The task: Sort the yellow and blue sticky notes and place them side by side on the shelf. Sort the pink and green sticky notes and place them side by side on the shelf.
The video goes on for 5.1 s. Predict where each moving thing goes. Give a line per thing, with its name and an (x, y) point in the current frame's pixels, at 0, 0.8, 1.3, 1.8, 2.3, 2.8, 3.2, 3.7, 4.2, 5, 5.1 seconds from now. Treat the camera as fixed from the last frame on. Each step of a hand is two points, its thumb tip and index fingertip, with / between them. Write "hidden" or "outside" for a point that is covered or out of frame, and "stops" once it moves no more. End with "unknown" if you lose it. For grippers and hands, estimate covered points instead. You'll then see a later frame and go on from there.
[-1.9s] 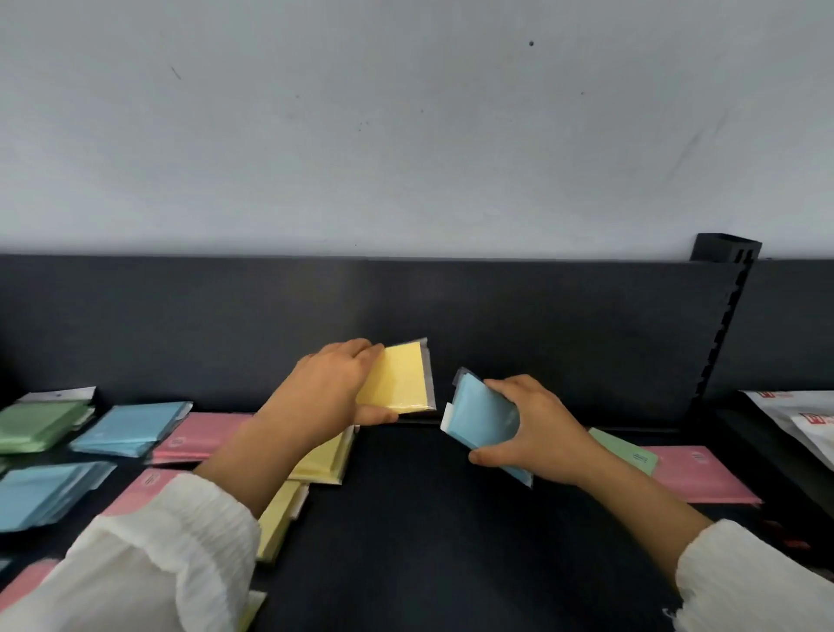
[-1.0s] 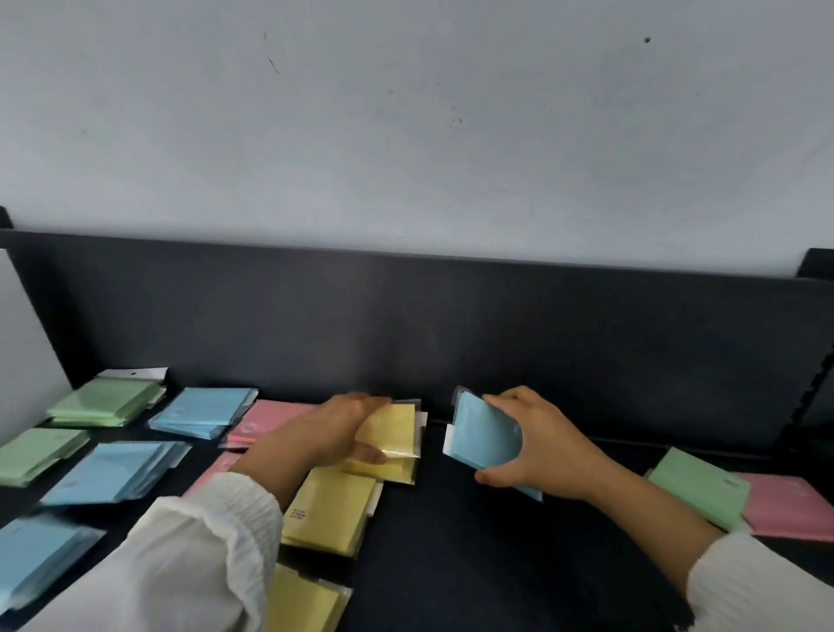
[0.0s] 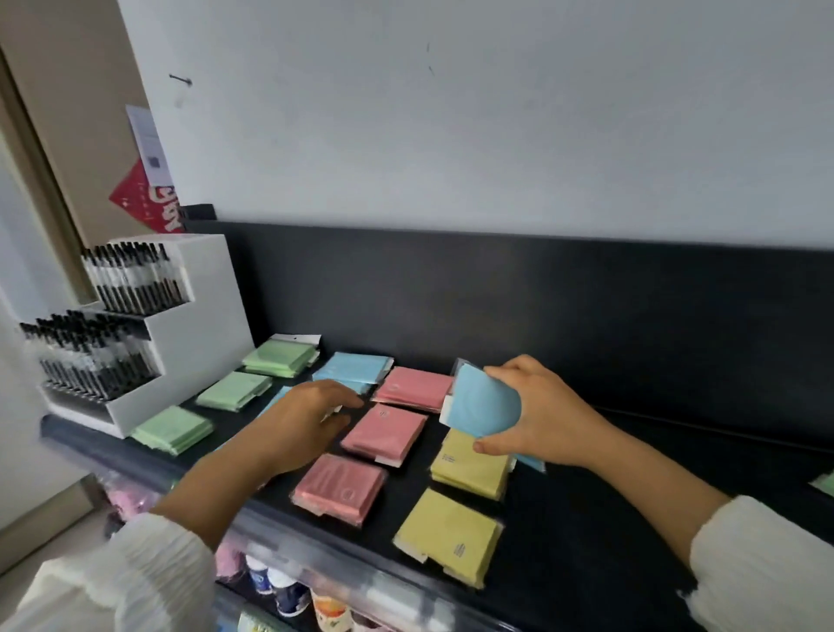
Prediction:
blue sticky note pack: (486, 405) (363, 366) (359, 365) (354, 371) (362, 368) stops
green sticky note pack: (825, 483) (825, 483) (825, 483) (825, 483) (825, 483) (825, 483) (825, 483) (825, 483) (825, 483) outside outside
left hand: (350, 412)/(364, 398) (249, 369)/(269, 354) (249, 366)/(268, 354) (254, 361)/(277, 352) (270, 359)/(295, 347) (305, 370)/(335, 356) (357, 393)/(390, 382) (549, 437)/(584, 413) (740, 491)/(761, 450) (721, 515)/(717, 450) (749, 520)/(743, 455)
right hand: (469, 448)/(477, 367) (325, 387)/(340, 337) (326, 377)/(337, 341) (314, 371)/(335, 344) (332, 363)/(344, 341) (374, 383)/(388, 357) (435, 415)/(445, 389) (729, 513)/(747, 466) outside outside outside

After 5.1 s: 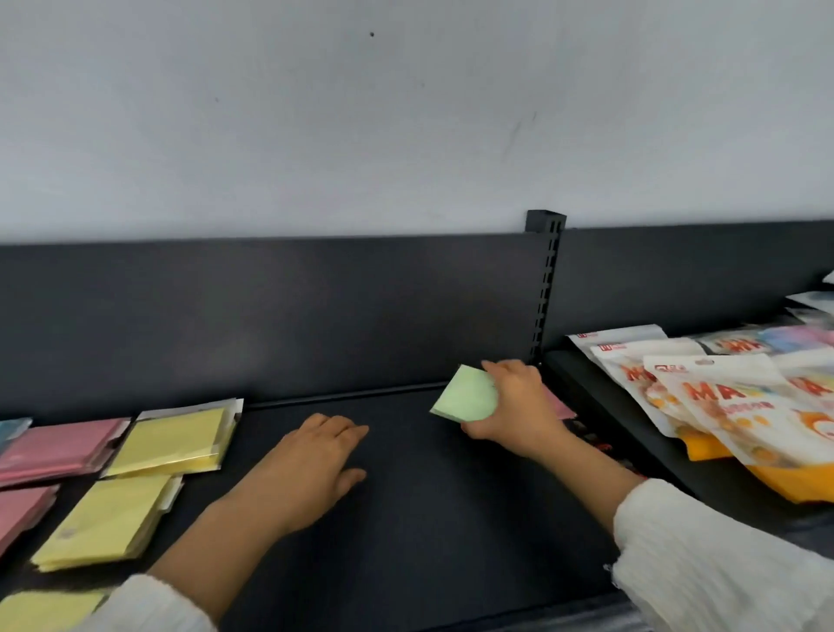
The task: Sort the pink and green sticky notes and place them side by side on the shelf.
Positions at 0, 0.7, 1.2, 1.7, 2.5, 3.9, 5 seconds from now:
green sticky note pack: (468, 395) (582, 376) (545, 372) (491, 379) (416, 384) outside outside
pink sticky note pack: (560, 408) (531, 409) (468, 448) (452, 448) (312, 385) outside outside
left hand: (372, 464)/(374, 410) (536, 422)/(517, 372) (419, 429)/(467, 421) (479, 467)/(437, 394) (333, 410)/(284, 345) outside outside
right hand: (461, 427)/(482, 357) (563, 398)/(609, 338) (529, 395)/(568, 330) (478, 404)/(516, 339) (403, 413)/(434, 338) outside outside

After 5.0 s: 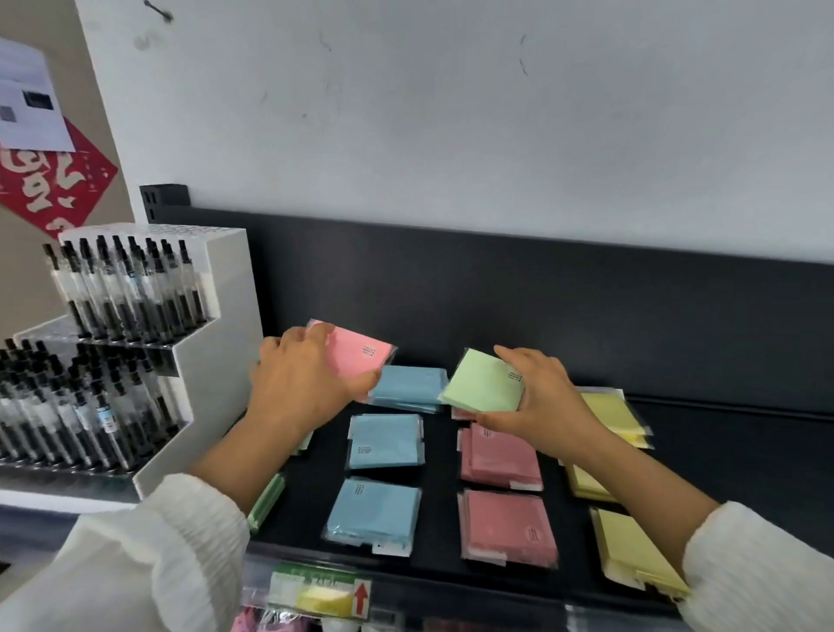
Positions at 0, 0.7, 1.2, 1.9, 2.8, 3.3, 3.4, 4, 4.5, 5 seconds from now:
green sticky note pack: (485, 383) (515, 398) (516, 391) (308, 405) (281, 425) stops
pink sticky note pack: (352, 353) (392, 359) (374, 350) (250, 327) (311, 344) (426, 353) (443, 352) (506, 371) (546, 418) (560, 383)
left hand: (376, 371)/(329, 329) (416, 373)/(364, 337) (398, 365)/(343, 327) (281, 335)/(218, 300) (341, 362)/(284, 313) (454, 386)/(396, 303) (435, 361)/(384, 304) (470, 366)/(475, 348) (508, 380)/(539, 375) (447, 379)/(450, 356)
right hand: (472, 415)/(495, 336) (506, 429)/(519, 347) (510, 423)/(518, 343) (303, 437)/(319, 367) (365, 303)/(343, 325) (449, 355)/(439, 339) (473, 351)/(462, 335) (532, 357)/(525, 356) (556, 371)/(549, 358) (596, 356)/(604, 346)

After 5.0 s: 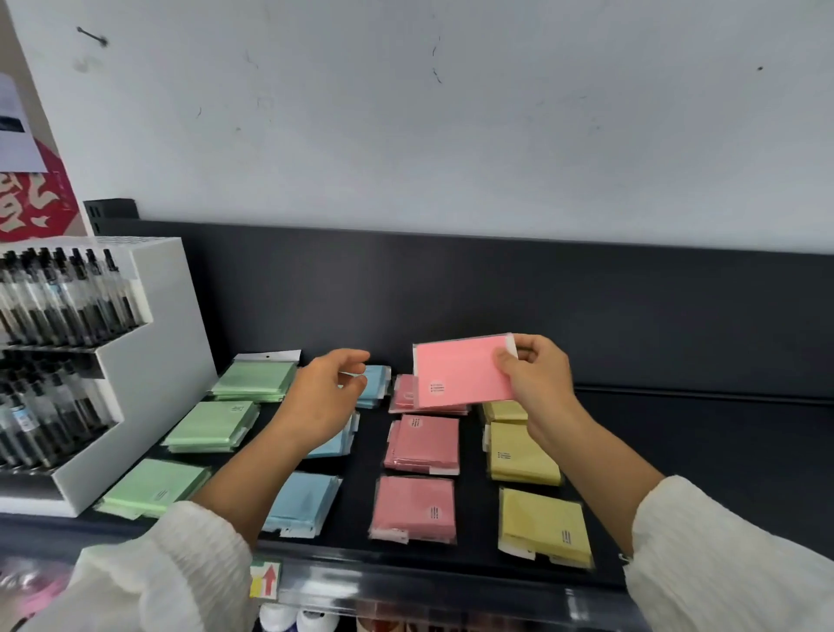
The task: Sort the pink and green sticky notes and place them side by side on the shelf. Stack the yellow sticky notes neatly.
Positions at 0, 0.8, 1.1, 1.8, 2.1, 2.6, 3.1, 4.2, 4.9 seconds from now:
pink sticky note pack: (464, 370) (440, 349) (429, 367) (434, 388) stops
yellow sticky note stack: (543, 526) (543, 526) (543, 526) (543, 526) (543, 526) (542, 525) (531, 506) (535, 519) (537, 533)
left hand: (360, 371)/(367, 350) (415, 365)/(407, 336) (411, 384)/(403, 364) (439, 389)/(440, 376) (501, 464)/(490, 468) (527, 500)/(508, 493) (532, 521)/(528, 472) (536, 512)/(528, 501) (508, 424)/(496, 441)
right hand: (501, 344)/(509, 334) (466, 337)/(492, 321) (456, 363)/(460, 352) (501, 377)/(508, 360) (561, 459)/(582, 450) (571, 503)/(615, 562) (580, 513)/(584, 485) (572, 512)/(559, 488) (565, 447)/(567, 452)

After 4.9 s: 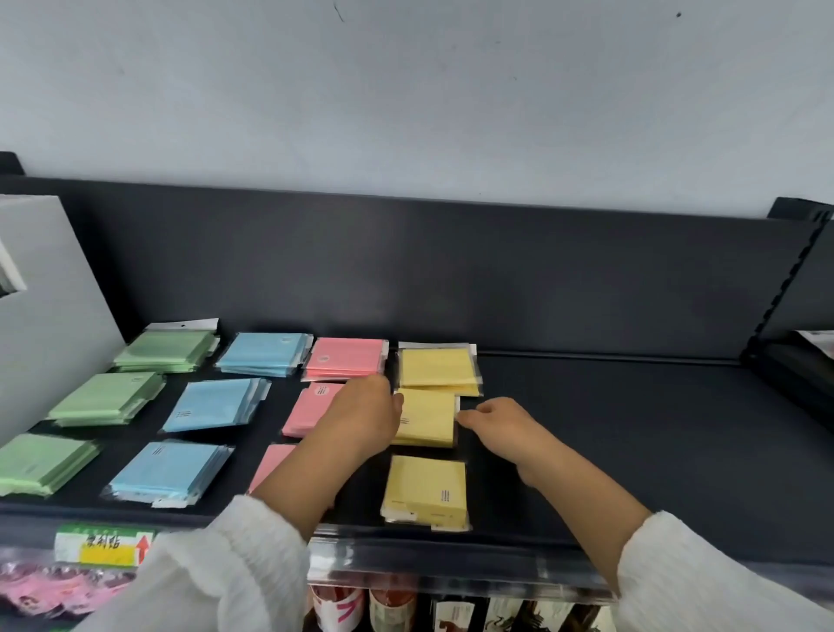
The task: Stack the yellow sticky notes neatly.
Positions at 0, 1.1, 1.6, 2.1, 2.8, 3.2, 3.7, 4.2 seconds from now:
yellow sticky note stack: (426, 417) (434, 395) (433, 410) (430, 425) stops
yellow sticky note stack with white hang tabs: (438, 371) (438, 371) (438, 371) (438, 371) (438, 370) (438, 360) (442, 363) (449, 358)
left hand: (400, 390)/(389, 407) (412, 402)/(403, 363) (406, 406)/(409, 387) (409, 414)/(403, 417) (420, 356)/(404, 364) (415, 378)/(407, 363) (415, 359)/(410, 354) (427, 350)/(418, 346)
right hand: (459, 410)/(468, 414) (454, 405)/(453, 371) (456, 412)/(450, 380) (452, 421)/(452, 419) (465, 347)/(482, 364) (461, 376)/(459, 366) (463, 375)/(462, 348) (470, 370)/(471, 340)

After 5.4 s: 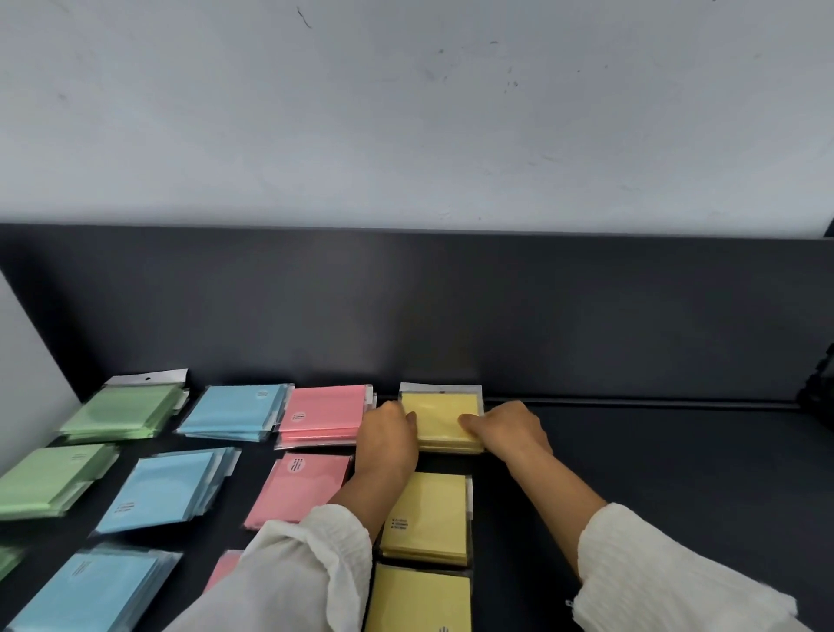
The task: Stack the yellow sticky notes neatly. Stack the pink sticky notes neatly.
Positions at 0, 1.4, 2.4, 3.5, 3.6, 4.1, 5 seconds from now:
pink sticky note stack: (224, 568) (224, 568) (247, 595) (260, 602) stops
left hand: (409, 403)/(404, 414) (242, 553)/(213, 567) (222, 605)/(238, 519) (247, 580)/(245, 558) (249, 554)/(239, 537) (278, 477)/(267, 481) (268, 490)/(269, 457)
right hand: (461, 417)/(479, 434) (273, 557)/(290, 531) (304, 614)/(332, 520) (289, 590)/(308, 574) (296, 544)/(324, 527) (329, 490)/(331, 481) (323, 502)/(319, 474)

